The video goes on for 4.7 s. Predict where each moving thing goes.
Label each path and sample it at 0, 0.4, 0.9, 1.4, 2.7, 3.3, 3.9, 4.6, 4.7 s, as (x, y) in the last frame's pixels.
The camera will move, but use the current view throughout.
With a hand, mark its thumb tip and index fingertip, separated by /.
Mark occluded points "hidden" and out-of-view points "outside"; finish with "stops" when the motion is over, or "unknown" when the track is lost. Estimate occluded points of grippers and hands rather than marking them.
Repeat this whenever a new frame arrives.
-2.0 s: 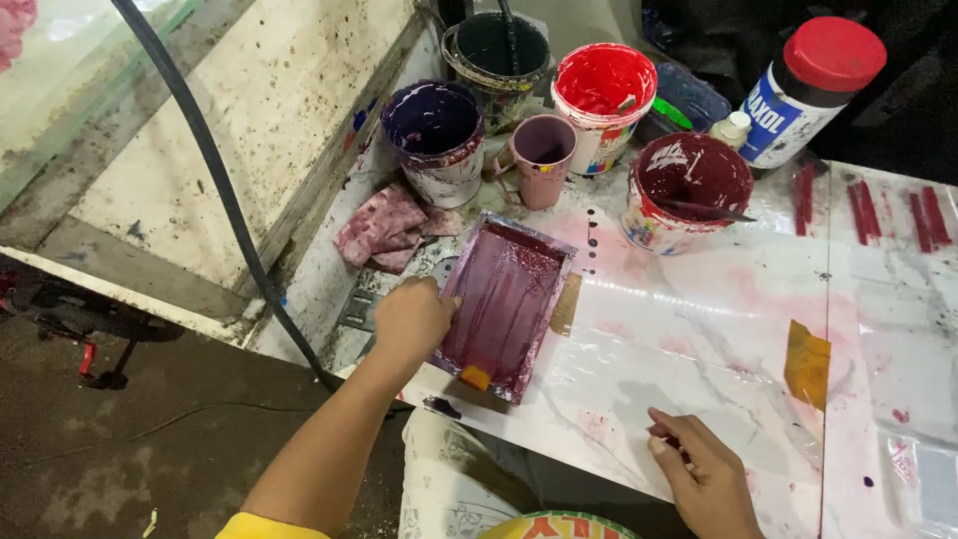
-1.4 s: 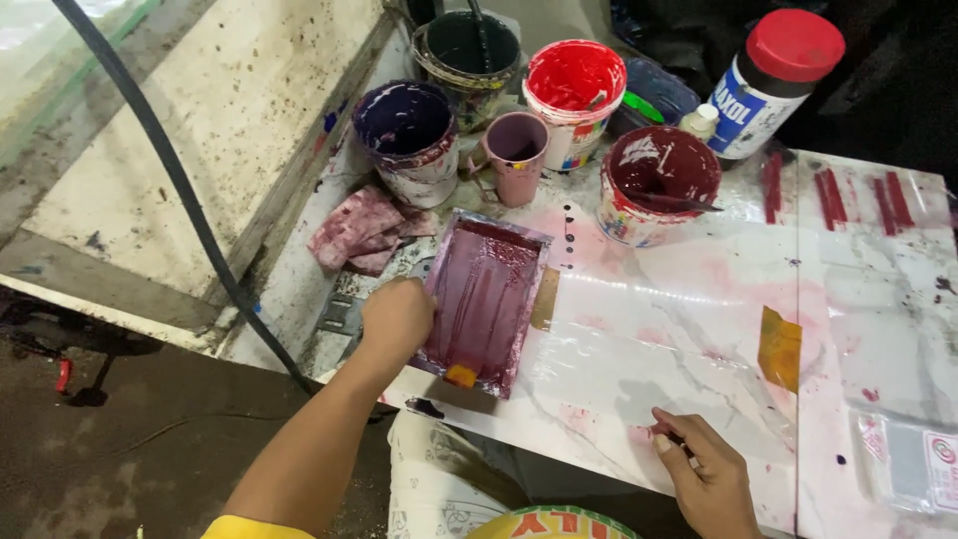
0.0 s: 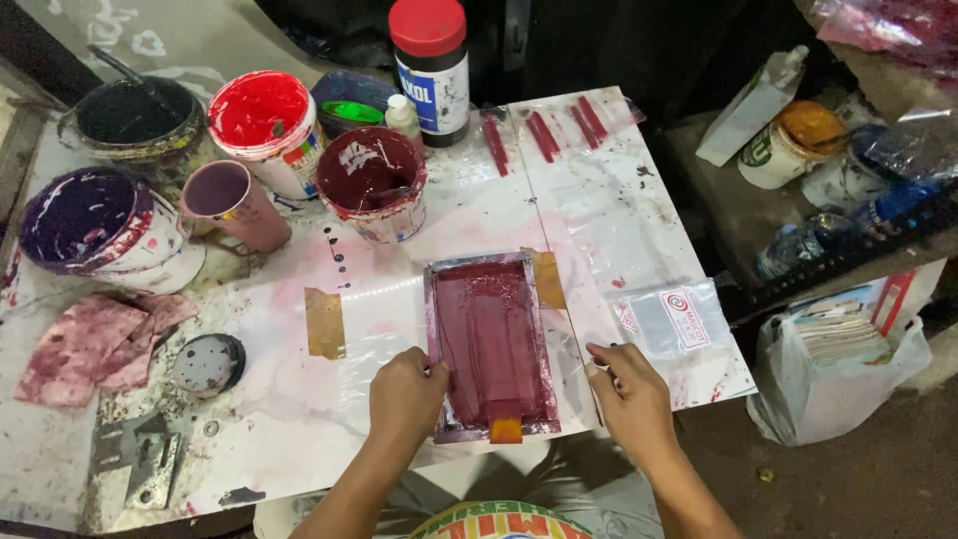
ink-covered screen printing frame: (489, 347) (481, 349) (498, 346) (509, 348) (517, 350) stops
small orange squeegee: (504, 424) (494, 427) (511, 425) (534, 420) stops
left hand: (438, 367)/(424, 390) (429, 372)/(421, 389) (447, 365)/(438, 389) (459, 367)/(449, 390) (467, 369)/(456, 383) stops
right hand: (592, 369)/(588, 346) (565, 337)/(552, 324) (572, 328)/(564, 308) (588, 316)/(566, 307) (588, 308)/(566, 306) (590, 307)/(567, 303) (594, 303)/(572, 304) (622, 367)/(600, 353) (615, 379)/(596, 371)

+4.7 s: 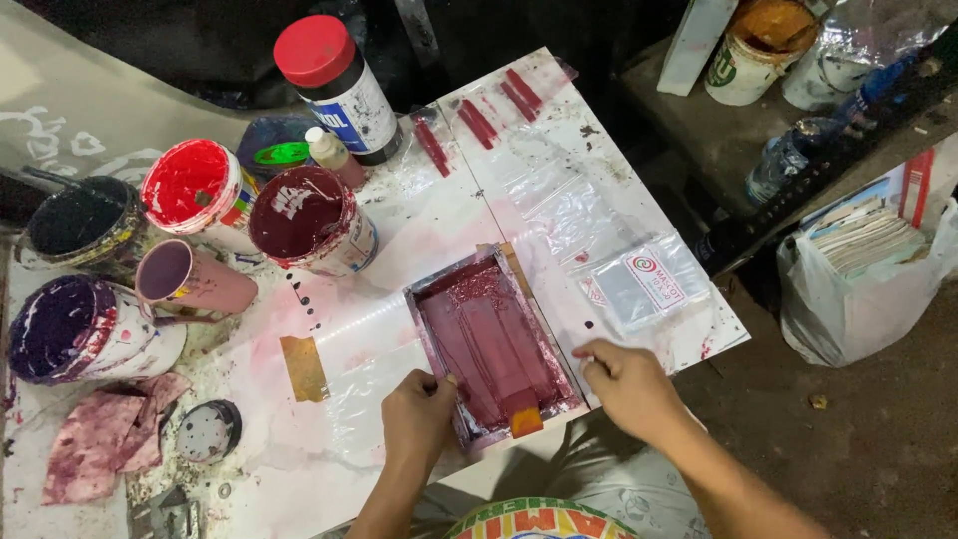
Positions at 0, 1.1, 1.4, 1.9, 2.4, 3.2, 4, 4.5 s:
right hand: (588, 365)/(571, 360) (585, 404)/(578, 399) (583, 406)/(576, 401) (583, 406)/(576, 404) (583, 405)/(576, 402) (581, 405)/(578, 407) (579, 406)/(579, 407) (572, 405)/(580, 412)

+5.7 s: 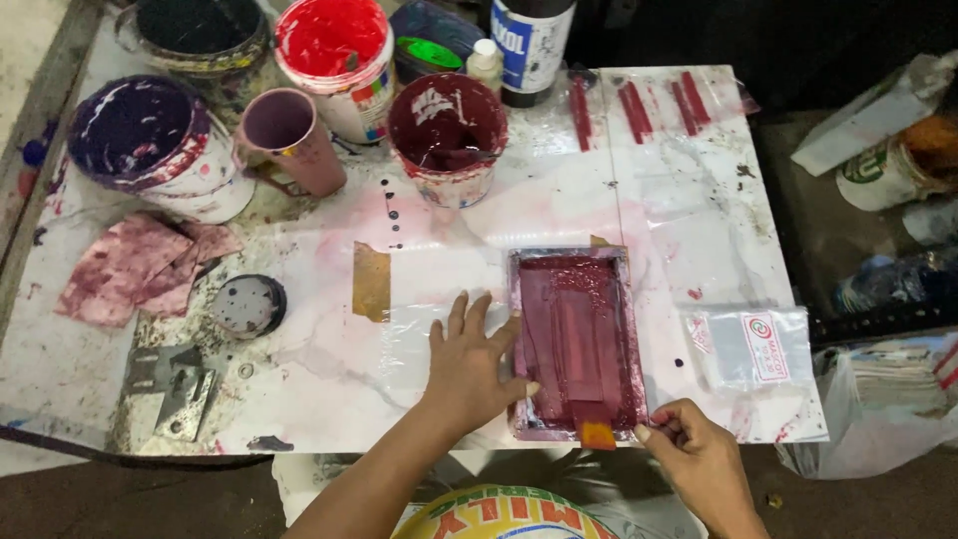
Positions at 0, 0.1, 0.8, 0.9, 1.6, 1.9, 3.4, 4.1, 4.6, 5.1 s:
small orange squeegee: (596, 428) (596, 428) (596, 428) (596, 428) (596, 428) (589, 424) (562, 265) (593, 418) (584, 268) (576, 276)
left hand: (537, 386)/(518, 317) (535, 388)/(518, 316) (531, 388)/(519, 339) (542, 396)/(521, 347) (543, 435)/(520, 345) (545, 433)/(522, 343) (544, 431)/(521, 345) stops
right hand: (642, 431)/(652, 430) (644, 431)/(653, 429) (645, 431)/(657, 422) (646, 430)/(656, 421) (641, 425)/(648, 412) (588, 444)/(587, 418) (582, 277)/(573, 281) (619, 441)/(593, 435) (591, 269)/(583, 248) (582, 278)/(584, 288)

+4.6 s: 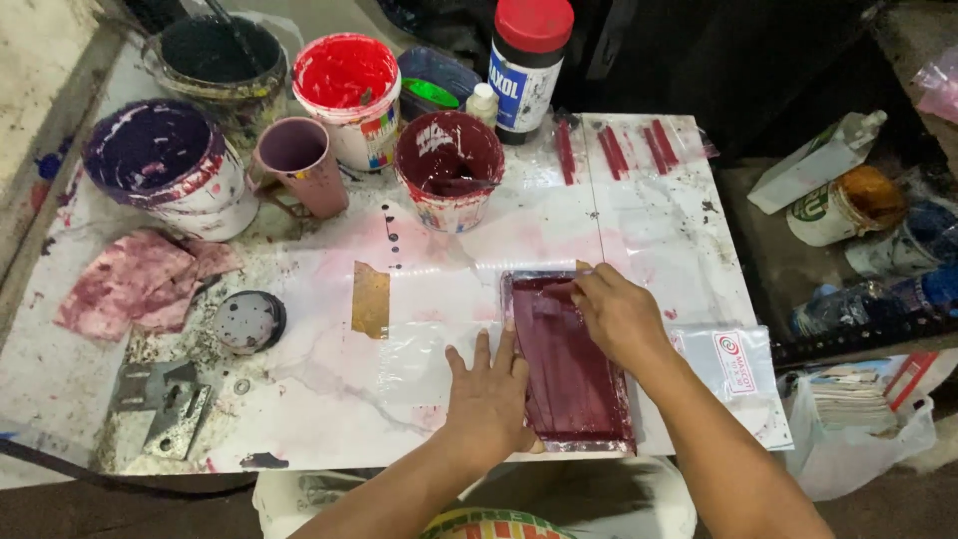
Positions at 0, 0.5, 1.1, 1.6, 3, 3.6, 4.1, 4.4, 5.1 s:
small orange squeegee: (576, 292) (568, 300) (551, 294) (532, 302) (567, 291) (556, 370) (582, 412) (574, 297) (580, 432)
right hand: (582, 293)/(574, 274) (572, 302)/(574, 311) (553, 290)/(556, 301) (534, 308)/(529, 307) (572, 288)/(572, 295) (566, 379)/(571, 387) (578, 413)/(586, 422) (577, 305)/(573, 302) (582, 435)/(575, 430)

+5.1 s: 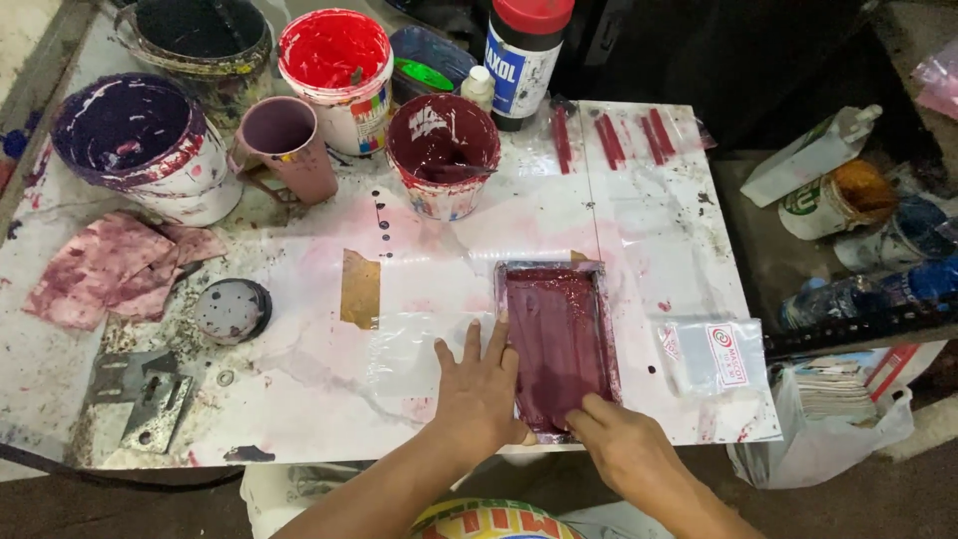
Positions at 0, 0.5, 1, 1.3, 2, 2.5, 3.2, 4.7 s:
small orange squeegee: (575, 424) (598, 365) (562, 289) (580, 425) (584, 279) (575, 283) stops
right hand: (577, 427)/(569, 422) (597, 367)/(587, 354) (565, 288)/(566, 292) (579, 427)/(578, 430) (585, 277)/(573, 268) (577, 282)/(569, 269) (579, 295)/(571, 284) (583, 287)/(573, 274)

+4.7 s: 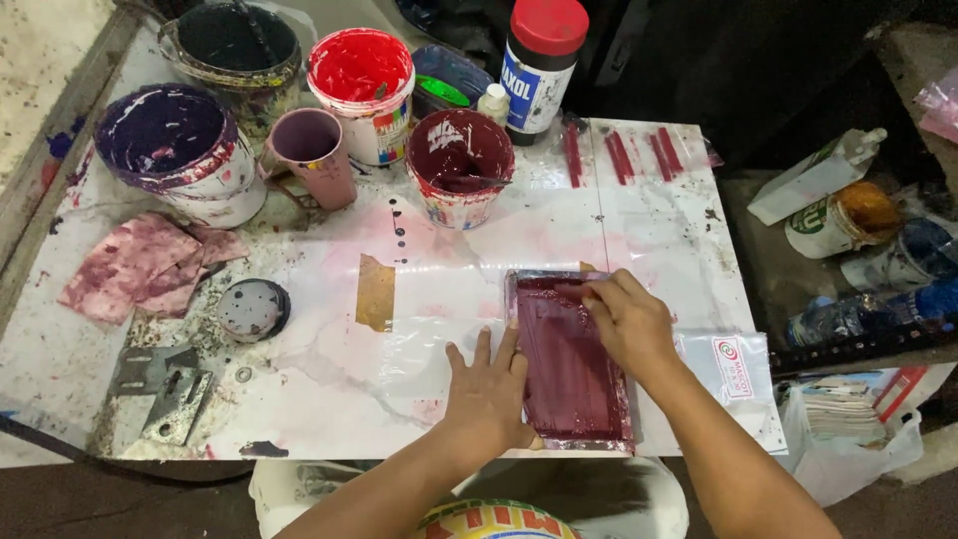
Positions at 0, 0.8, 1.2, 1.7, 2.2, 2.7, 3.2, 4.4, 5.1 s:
small orange squeegee: (581, 293) (580, 299) (571, 321) (598, 396) (586, 299) (579, 307) (552, 304) (571, 302) (593, 340)
right hand: (592, 296)/(583, 283) (594, 303)/(579, 294) (575, 331)/(583, 340) (592, 396)/(599, 405) (588, 300)/(582, 288) (583, 309)/(577, 302) (557, 308)/(553, 303) (572, 312)/(571, 307) (598, 344)/(593, 332)

